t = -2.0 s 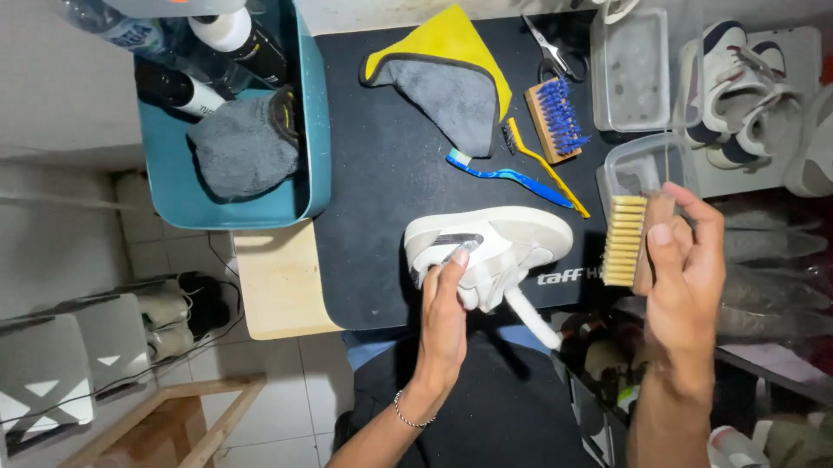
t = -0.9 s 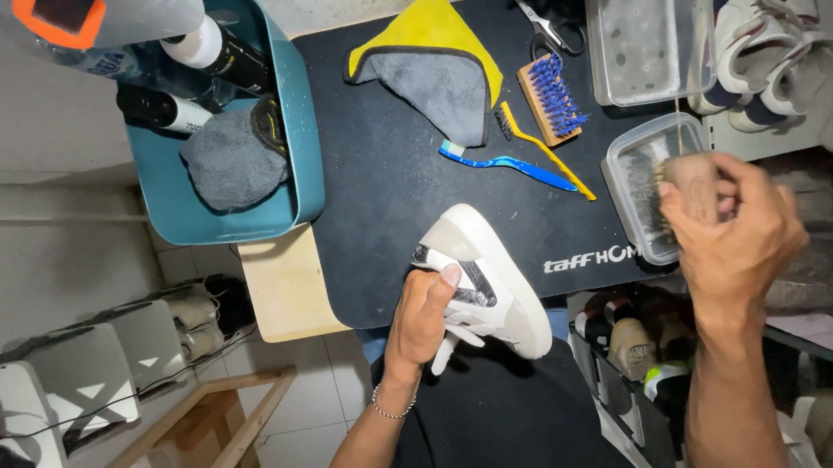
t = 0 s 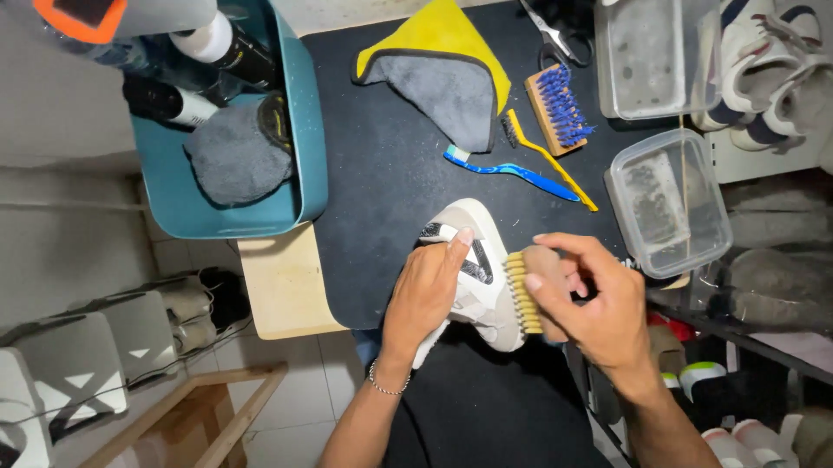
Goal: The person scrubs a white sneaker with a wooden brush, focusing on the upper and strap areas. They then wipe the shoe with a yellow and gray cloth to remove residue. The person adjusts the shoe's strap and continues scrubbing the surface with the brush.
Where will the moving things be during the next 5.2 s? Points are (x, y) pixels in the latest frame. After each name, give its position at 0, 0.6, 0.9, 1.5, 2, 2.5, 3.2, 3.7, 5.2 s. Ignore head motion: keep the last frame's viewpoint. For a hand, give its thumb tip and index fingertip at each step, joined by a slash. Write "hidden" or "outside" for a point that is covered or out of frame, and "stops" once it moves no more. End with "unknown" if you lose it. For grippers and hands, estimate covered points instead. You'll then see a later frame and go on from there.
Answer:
white sneaker with straps: (479, 274) (476, 278) (464, 260) (448, 305) (420, 281) (424, 267) (440, 272) (433, 293) (426, 281)
wooden brush with yellow bristles: (536, 292) (506, 260) (481, 318) (501, 219) (455, 294) (460, 236) (467, 235) (468, 200) (502, 251)
left hand: (455, 233)/(446, 291) (465, 220)/(448, 276) (458, 218)/(436, 271) (414, 236)/(420, 302) (417, 229)/(404, 289) (445, 237)/(431, 290) (434, 240)/(418, 288) (426, 295)/(388, 301) (450, 321)/(424, 336)
right hand: (532, 272)/(549, 231) (494, 238)/(510, 205) (474, 303)/(483, 273) (499, 187)/(502, 163) (445, 267)/(459, 235) (446, 224)/(469, 202) (465, 209)/(484, 186) (464, 171)/(469, 142) (504, 216)/(495, 196)

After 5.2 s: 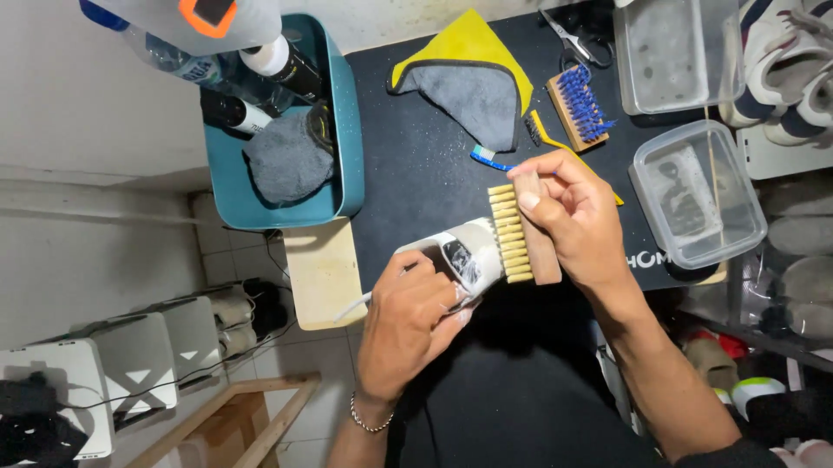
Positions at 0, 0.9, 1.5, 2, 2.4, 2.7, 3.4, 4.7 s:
white sneaker with straps: (453, 260) (429, 234) (457, 210) (464, 218) (459, 220) (464, 218) (461, 225) (460, 237)
wooden brush with yellow bristles: (523, 231) (498, 280) (513, 276) (493, 272) (488, 211) (479, 264) (576, 204) (621, 254)
left hand: (475, 298)/(451, 311) (482, 264)/(475, 257) (489, 298)/(474, 275) (474, 304)/(471, 306) (473, 305)/(457, 307) (465, 311)/(446, 314) (465, 275)/(434, 288) (438, 255)/(404, 289)
right hand: (524, 198)/(516, 182) (496, 257)/(507, 229) (508, 260)/(511, 230) (488, 247)/(495, 221) (485, 193)/(492, 173) (465, 241)/(477, 219) (594, 173)/(602, 147) (642, 219)/(656, 191)

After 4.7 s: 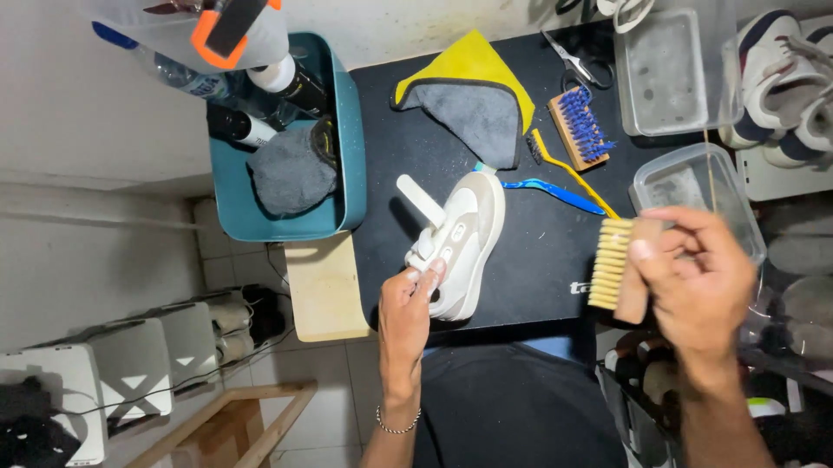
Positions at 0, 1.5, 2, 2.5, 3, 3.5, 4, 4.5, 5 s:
white sneaker with straps: (461, 244) (456, 227) (457, 239) (457, 234) (454, 242) (427, 261) (431, 272) (428, 287) (432, 279)
wooden brush with yellow bristles: (622, 268) (473, 291) (477, 293) (475, 274) (478, 217) (529, 222) (527, 294) (487, 274) (533, 284)
left hand: (439, 261)/(404, 295) (443, 280)/(430, 307) (429, 277)/(426, 306) (433, 272)/(436, 296) (446, 275)/(430, 307) (422, 309)/(391, 333) (440, 316)/(422, 332) (454, 335)/(441, 346) (461, 324)/(431, 338)
right hand: (644, 234)/(659, 207) (469, 249)/(472, 235) (466, 263)/(474, 245) (472, 244)/(482, 231) (485, 193)/(492, 191) (540, 190)/(544, 185) (512, 248)/(487, 269) (456, 288)/(440, 272) (493, 270)/(476, 256)

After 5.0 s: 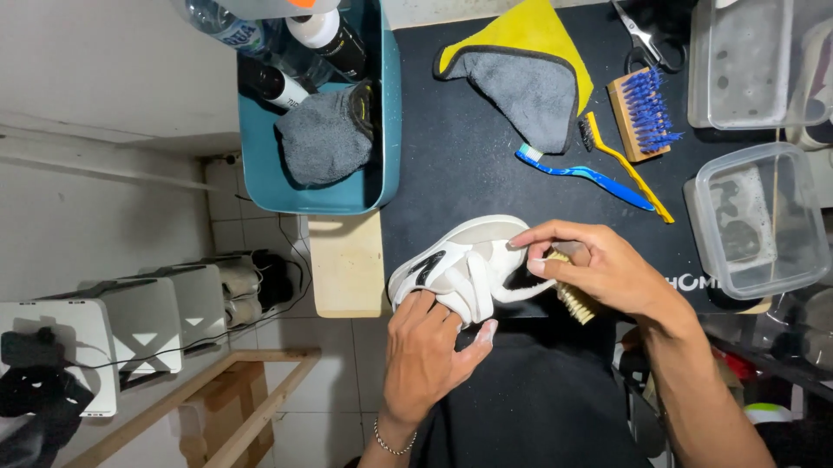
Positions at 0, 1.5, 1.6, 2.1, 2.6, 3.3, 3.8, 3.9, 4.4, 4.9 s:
white sneaker with straps: (461, 270) (432, 280) (428, 272) (438, 259) (437, 264) (442, 277) (454, 258) (455, 259) (473, 280) (502, 283)
wooden brush with yellow bristles: (570, 282) (471, 253) (472, 287) (461, 321) (475, 290) (504, 259) (556, 243) (554, 272) (551, 230) (554, 247)
left hand: (489, 319)/(457, 332) (470, 316)/(454, 336) (458, 316)/(448, 336) (443, 306)/(433, 329) (443, 298)/(435, 324) (459, 315)/(439, 340) (455, 284)/(437, 311) (455, 284)/(438, 311) (472, 309)/(444, 326) (522, 268)/(515, 217)
right hand: (528, 265)/(509, 249) (456, 204)/(471, 216) (458, 239)/(473, 251) (439, 275)/(455, 275) (456, 319)/(463, 278) (478, 249)/(479, 251) (530, 254)/(515, 225) (521, 285)/(508, 253) (519, 208)/(528, 206) (521, 222)/(523, 212)

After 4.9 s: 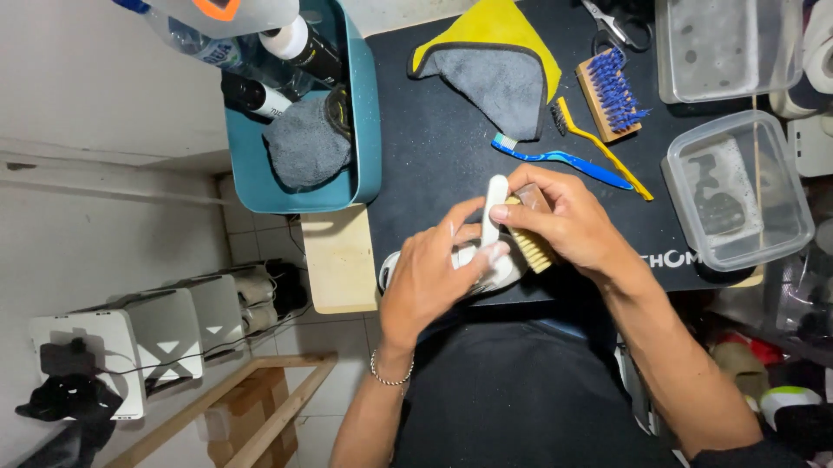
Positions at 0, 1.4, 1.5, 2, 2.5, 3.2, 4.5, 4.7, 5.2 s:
white sneaker with straps: (479, 266) (458, 275) (464, 273) (461, 274) (465, 278) (456, 295) (465, 279) (454, 287) (455, 272)
wooden brush with yellow bristles: (528, 229) (481, 225) (472, 173) (470, 156) (470, 179) (470, 268) (464, 193) (467, 259) (526, 155)
left hand: (494, 250)/(489, 202) (455, 220)/(472, 201) (460, 224)/(472, 206) (450, 214)/(467, 196) (454, 217)/(466, 215) (453, 218)/(467, 210) (456, 223)/(465, 223) (454, 222)/(467, 223) (458, 231)/(472, 216)
right hand: (495, 207)/(498, 197) (463, 193)/(460, 170) (460, 157)/(459, 134) (466, 115)/(460, 92) (451, 160)/(446, 140) (456, 229)/(451, 208) (454, 153)/(448, 142) (455, 210)/(450, 199) (534, 100)/(525, 90)

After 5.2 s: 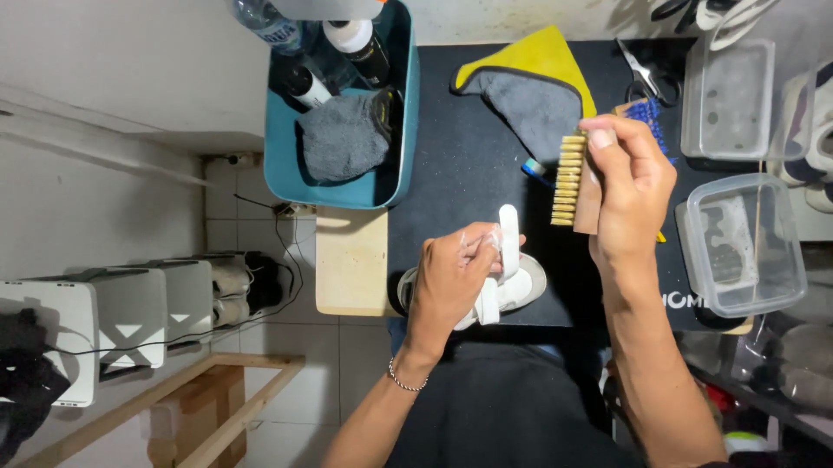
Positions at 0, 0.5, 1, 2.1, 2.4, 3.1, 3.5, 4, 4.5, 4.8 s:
white sneaker with straps: (487, 287) (489, 297) (482, 281) (495, 286) (496, 279) (511, 283) (508, 283) (504, 275) stops
wooden brush with yellow bristles: (577, 183) (525, 225) (583, 291) (587, 237) (590, 255) (555, 247) (534, 229) (526, 225) (533, 225) (519, 224)
left hand: (497, 247)/(510, 234) (492, 250)/(506, 237) (440, 279)/(460, 246) (463, 234)/(469, 243) (452, 234)/(459, 234) (508, 262)/(515, 254) (510, 282)/(499, 257) (490, 275)/(497, 277) (486, 281)/(496, 284) (486, 277)/(486, 272)
right hand: (596, 132)/(586, 122) (521, 187)/(518, 175) (579, 270)/(568, 249) (581, 253)/(572, 226) (582, 280)/(564, 251) (531, 268)/(523, 246) (531, 246)/(491, 229) (515, 250)/(489, 223) (514, 252)/(488, 227) (500, 259)/(500, 224)

